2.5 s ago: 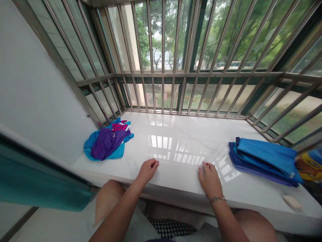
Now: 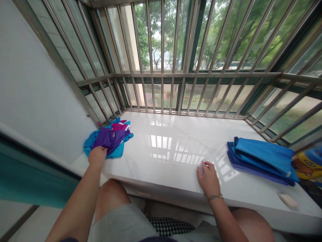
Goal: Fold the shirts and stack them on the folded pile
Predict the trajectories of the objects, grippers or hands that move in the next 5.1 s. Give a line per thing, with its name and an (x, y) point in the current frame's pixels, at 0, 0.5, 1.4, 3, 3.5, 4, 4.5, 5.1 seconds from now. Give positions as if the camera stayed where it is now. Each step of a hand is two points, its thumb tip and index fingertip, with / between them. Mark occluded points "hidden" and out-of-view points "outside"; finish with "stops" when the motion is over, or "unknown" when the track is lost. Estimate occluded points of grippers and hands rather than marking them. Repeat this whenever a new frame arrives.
purple jersey with pink striped sleeve: (111, 138) (137, 144) (195, 174) (197, 162) (194, 170) (185, 166) (163, 170) (171, 180)
left hand: (108, 148)/(106, 150) (121, 154)/(125, 155) (202, 221)/(193, 187) unknown
right hand: (199, 167)/(199, 163) (193, 169)/(192, 159) (198, 138)/(195, 142) (269, 139)/(258, 140) (230, 187)/(238, 197) (200, 190)/(199, 187) (186, 169)/(183, 162) (228, 188)/(231, 183)

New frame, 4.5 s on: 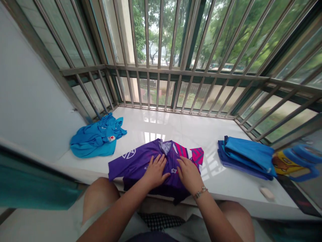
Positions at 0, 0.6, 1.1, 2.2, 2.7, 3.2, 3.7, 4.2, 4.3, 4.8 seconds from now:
purple jersey with pink striped sleeve: (156, 168) (164, 178) (163, 179) (162, 162) (167, 163) (165, 164) (163, 164) stops
left hand: (169, 173)/(169, 160) (125, 159)/(126, 153) (126, 154)/(125, 155) (147, 131)/(146, 128) (169, 142)/(170, 138) (181, 147)/(183, 141) (175, 138)/(176, 135) (175, 137)/(177, 139) (175, 137)/(177, 139) (176, 136)/(174, 136)
right hand: (179, 166)/(176, 159) (217, 183)/(219, 178) (190, 171)/(189, 162) (183, 132)/(185, 130) (213, 158)/(216, 160) (217, 147)/(218, 148) (187, 180)/(186, 179) (177, 171)/(178, 170) (178, 170)/(178, 170) (169, 179)/(171, 178)

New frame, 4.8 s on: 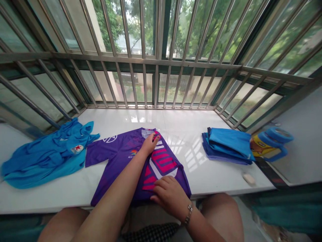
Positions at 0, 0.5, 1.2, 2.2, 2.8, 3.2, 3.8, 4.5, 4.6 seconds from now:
purple jersey with pink striped sleeve: (143, 171) (144, 171) (149, 170) (159, 171) (158, 171) (160, 174) stops
left hand: (159, 136)/(157, 135) (158, 140)/(158, 133) (162, 137)/(164, 132) (141, 147)/(143, 147) (117, 152)/(121, 150) (130, 180)/(136, 167) (126, 172)/(136, 162) (122, 172)/(133, 166) (121, 173)/(130, 169)
right hand: (154, 191)/(155, 189) (187, 163)/(184, 163) (183, 157)/(183, 157) (192, 153)/(192, 153) (148, 178)/(148, 174) (157, 168)/(159, 164) (158, 171)/(161, 167) (144, 135)/(146, 136) (143, 134)/(145, 135)

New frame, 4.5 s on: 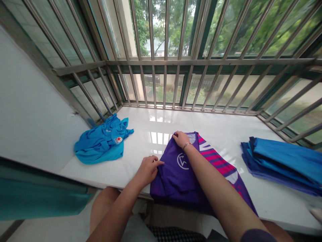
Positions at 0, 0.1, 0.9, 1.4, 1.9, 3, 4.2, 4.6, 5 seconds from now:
purple jersey with pink striped sleeve: (189, 178) (189, 179) (189, 176) (187, 176) (183, 174) stops
left hand: (153, 168)/(163, 164) (153, 168)/(161, 166) (174, 152)/(175, 145) (173, 147)/(172, 137) (153, 151)/(155, 144) (169, 181)/(172, 180) (188, 164)/(191, 161) (202, 149)/(201, 143) (203, 143)/(203, 138)
right hand: (173, 135)/(174, 137) (172, 134)/(173, 136) (179, 152)/(177, 147) (208, 176)/(211, 165) (186, 187)/(184, 173) (192, 186)/(190, 185) (196, 181)/(194, 175) (217, 178)/(217, 167) (227, 172)/(225, 171)

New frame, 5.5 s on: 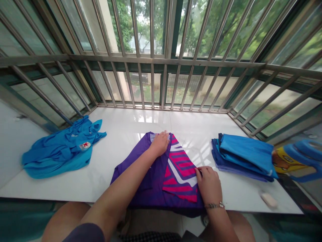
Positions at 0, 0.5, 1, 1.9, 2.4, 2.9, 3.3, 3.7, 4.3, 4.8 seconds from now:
purple jersey with pink striped sleeve: (159, 176) (158, 178) (158, 178) (156, 174) (157, 184) stops
left hand: (168, 141)/(169, 136) (147, 192)/(149, 184) (144, 157)/(147, 157) (145, 136)/(146, 135) (136, 189)/(140, 190) (138, 195)/(142, 190) (149, 176)/(148, 161) unknown
right hand: (198, 168)/(197, 169) (166, 191)/(166, 189) (172, 164)/(172, 166) (176, 136)/(175, 136) (178, 195)/(175, 194) (180, 189)/(178, 180) (162, 174)/(164, 160) (190, 164)/(188, 155) (184, 159)/(183, 157) (185, 158)/(186, 159)

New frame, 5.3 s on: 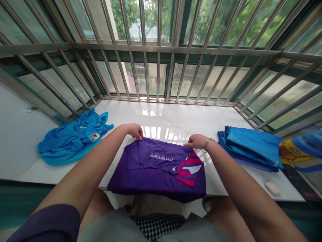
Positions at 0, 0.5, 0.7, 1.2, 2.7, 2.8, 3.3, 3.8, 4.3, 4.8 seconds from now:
purple jersey with pink striped sleeve: (160, 169) (163, 164) (167, 157) (167, 149) (166, 129) (165, 129) (164, 144) (163, 158) (163, 150) (164, 156)
left hand: (141, 141)/(141, 139) (143, 131)/(141, 130) (144, 116)/(143, 116) (141, 148)/(143, 148) (144, 132)/(146, 129) (146, 140)/(147, 135) (135, 170)/(139, 160) (136, 156)/(140, 152) (141, 114)/(141, 116) (137, 152)/(140, 151)
right hand: (184, 145)/(191, 146) (189, 133)/(189, 134) (193, 118)/(192, 118) (195, 147)/(193, 147) (190, 129)/(188, 126) (190, 134)/(188, 129) (191, 167)/(190, 159) (191, 159)/(187, 155) (191, 117)/(190, 117) (194, 156)/(189, 155)

